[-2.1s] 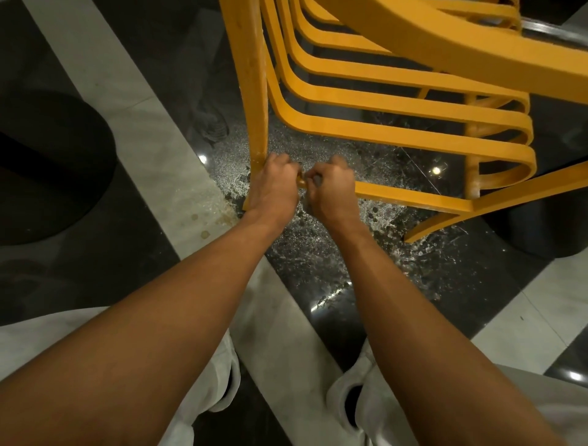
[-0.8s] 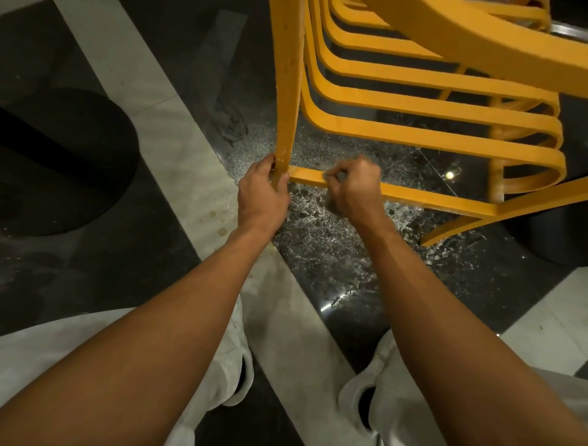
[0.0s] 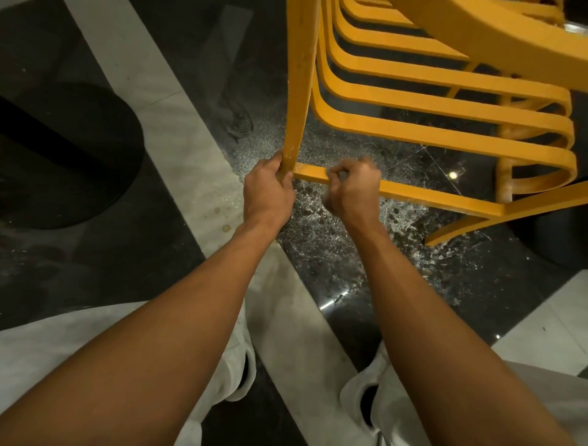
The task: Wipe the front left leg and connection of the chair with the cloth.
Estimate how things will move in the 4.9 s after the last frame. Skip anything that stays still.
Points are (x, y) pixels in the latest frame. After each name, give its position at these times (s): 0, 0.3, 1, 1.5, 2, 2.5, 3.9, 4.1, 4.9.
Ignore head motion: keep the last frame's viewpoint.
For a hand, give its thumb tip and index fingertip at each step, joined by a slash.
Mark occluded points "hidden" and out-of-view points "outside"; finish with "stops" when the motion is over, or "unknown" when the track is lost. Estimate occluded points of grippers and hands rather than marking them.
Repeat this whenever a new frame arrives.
gray cloth: (333, 191) (311, 186) (307, 187) (313, 191) (314, 189) (324, 185) (294, 176) (293, 181) (295, 166)
left hand: (288, 170)/(285, 152) (288, 170)/(287, 152) (283, 168)/(285, 149) (285, 172)/(288, 152) (280, 175)/(282, 151) (275, 160)/(276, 141) (285, 134)/(286, 131) (285, 134)/(286, 131) (290, 130)/(296, 127)
right hand: (334, 171)/(331, 174) (312, 169)/(307, 172) (306, 171)/(301, 175) (311, 174)/(307, 178) (318, 170)/(310, 177) (328, 164)/(324, 166) (306, 148)/(305, 148) (303, 154)/(304, 152) (309, 137)/(308, 136)

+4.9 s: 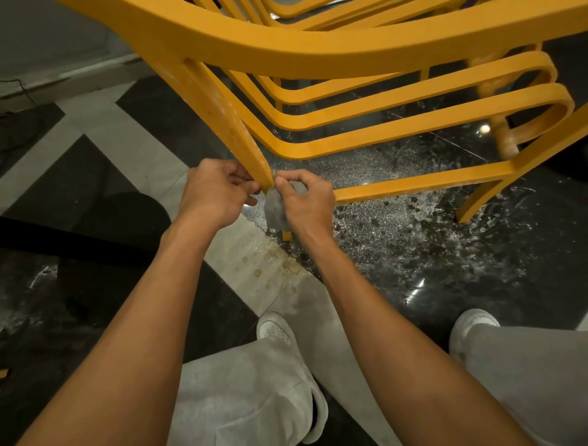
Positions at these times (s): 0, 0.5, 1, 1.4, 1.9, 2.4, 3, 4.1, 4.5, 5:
gray cloth: (277, 208) (270, 197) (274, 203) (265, 192) (270, 201) (261, 185) (263, 189) (251, 182) (251, 180) (235, 163)
left hand: (259, 182)/(261, 178) (256, 178)/(258, 175) (248, 167)/(249, 166) (249, 164)/(250, 164) (247, 165)/(248, 160) (239, 162)/(240, 155) (237, 160)/(239, 154) (217, 142)/(219, 133) (217, 143)/(220, 135) (214, 137)/(217, 129)
right hand: (279, 179)/(279, 178) (272, 168)/(271, 167) (275, 172)/(274, 171) (269, 159)/(266, 157) (271, 169)/(270, 166) (263, 151)/(261, 146) (266, 157)/(264, 153) (257, 149)/(254, 141) (258, 144)/(255, 138) (247, 128)/(243, 119)

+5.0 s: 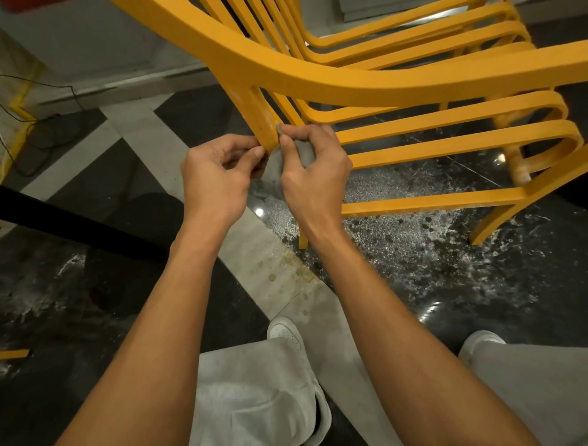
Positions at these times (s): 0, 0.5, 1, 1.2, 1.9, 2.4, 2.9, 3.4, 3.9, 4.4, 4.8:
gray cloth: (275, 170) (276, 170) (277, 171) (266, 159) (271, 164) (272, 167) (260, 154) (258, 151) (265, 160) (305, 206) (293, 228)
left hand: (260, 147)/(264, 140) (255, 144)/(259, 138) (251, 136)/(256, 130) (248, 134)/(253, 126) (247, 133)/(253, 126) (246, 133)/(253, 127) (244, 132)/(251, 125) (245, 134)/(250, 125) (243, 132)/(251, 125) (283, 169)/(287, 181) (270, 189)/(280, 187)
right hand: (288, 141)/(285, 134) (287, 136)/(285, 129) (286, 141)/(283, 133) (280, 128)/(276, 118) (283, 136)/(278, 124) (285, 137)/(282, 125) (279, 126)/(275, 111) (276, 122)/(272, 104) (284, 137)/(279, 119) (311, 177)/(308, 165) (296, 200)/(304, 170)

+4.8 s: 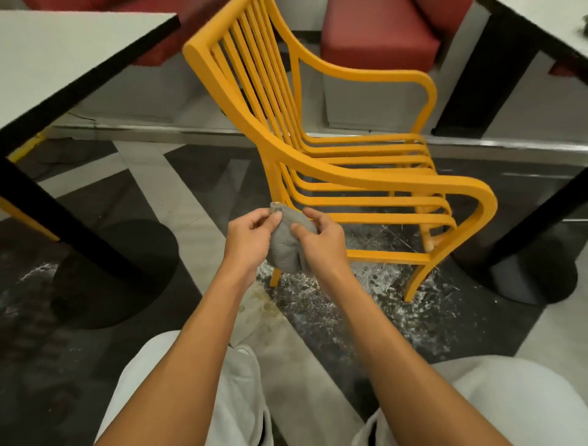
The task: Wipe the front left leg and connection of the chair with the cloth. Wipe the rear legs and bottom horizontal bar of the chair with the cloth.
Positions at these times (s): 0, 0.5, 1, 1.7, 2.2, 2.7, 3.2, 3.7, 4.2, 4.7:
gray cloth: (287, 239) (286, 218) (265, 201) (266, 185) (267, 190) (268, 194) (274, 195) (281, 212) (280, 222) (289, 217)
left hand: (278, 215)/(284, 215) (270, 203)/(278, 200) (259, 180)/(257, 171) (266, 173)/(264, 167) (268, 173)/(266, 169) (265, 172)/(264, 169) (270, 173)/(265, 168) (272, 189)/(268, 187) (267, 203)/(266, 200) (277, 198)/(275, 197)
right hand: (292, 222)/(298, 209) (281, 212)/(285, 200) (317, 161)/(310, 152) (319, 156)/(315, 163) (320, 156)/(315, 165) stops

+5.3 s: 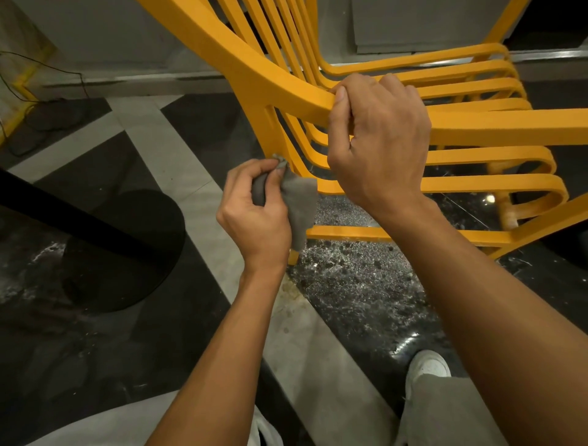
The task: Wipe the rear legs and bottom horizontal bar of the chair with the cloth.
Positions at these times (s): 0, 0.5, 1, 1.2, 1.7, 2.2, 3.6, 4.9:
gray cloth: (297, 202) (296, 216) (299, 232) (300, 247) (290, 278) (300, 280) (313, 261) (313, 256)
left hand: (274, 170)/(271, 168) (279, 188)/(275, 187) (283, 201)/(281, 199) (279, 221)/(276, 217) (285, 259)/(290, 259) (288, 270)/(288, 268) (299, 257)/(296, 253) (299, 248)/(289, 245)
right hand: (346, 87)/(343, 108) (346, 88)/(343, 109) (345, 85)/(342, 108) (345, 86)/(339, 104) (308, 206)/(299, 204) (307, 245)/(310, 218) (309, 254)/(307, 223) (315, 251)/(306, 223)

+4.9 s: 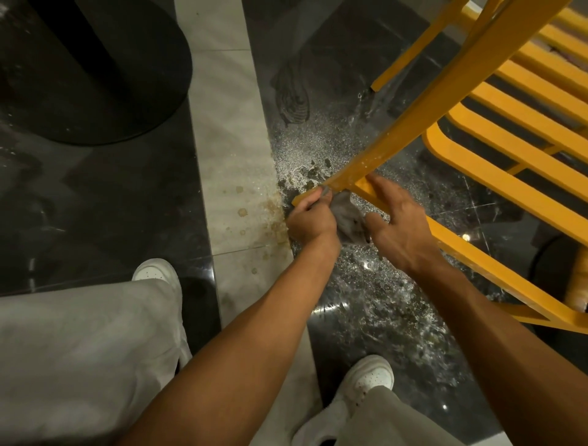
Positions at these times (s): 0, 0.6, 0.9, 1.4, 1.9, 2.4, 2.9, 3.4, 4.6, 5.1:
gray cloth: (345, 217) (356, 217) (357, 216) (359, 214) (362, 216) (378, 205) (387, 198) (393, 193) (416, 161) (334, 214)
left hand: (334, 197)/(326, 187) (343, 192)/(335, 183) (346, 192)/(339, 183) (350, 189)/(343, 180) (353, 190)/(346, 184) (361, 177)/(357, 172) (372, 170)/(366, 167) (378, 165)/(373, 162) (403, 139)/(397, 141) (328, 187)/(325, 183)
right hand: (367, 216)/(369, 174) (380, 208)/(369, 174) (376, 202)/(368, 174) (374, 200)/(365, 175) (373, 183)/(366, 174) (406, 180)/(386, 184) (405, 181)/(380, 199) (408, 181)/(379, 198) (434, 163)/(384, 182) (430, 166)/(387, 179)

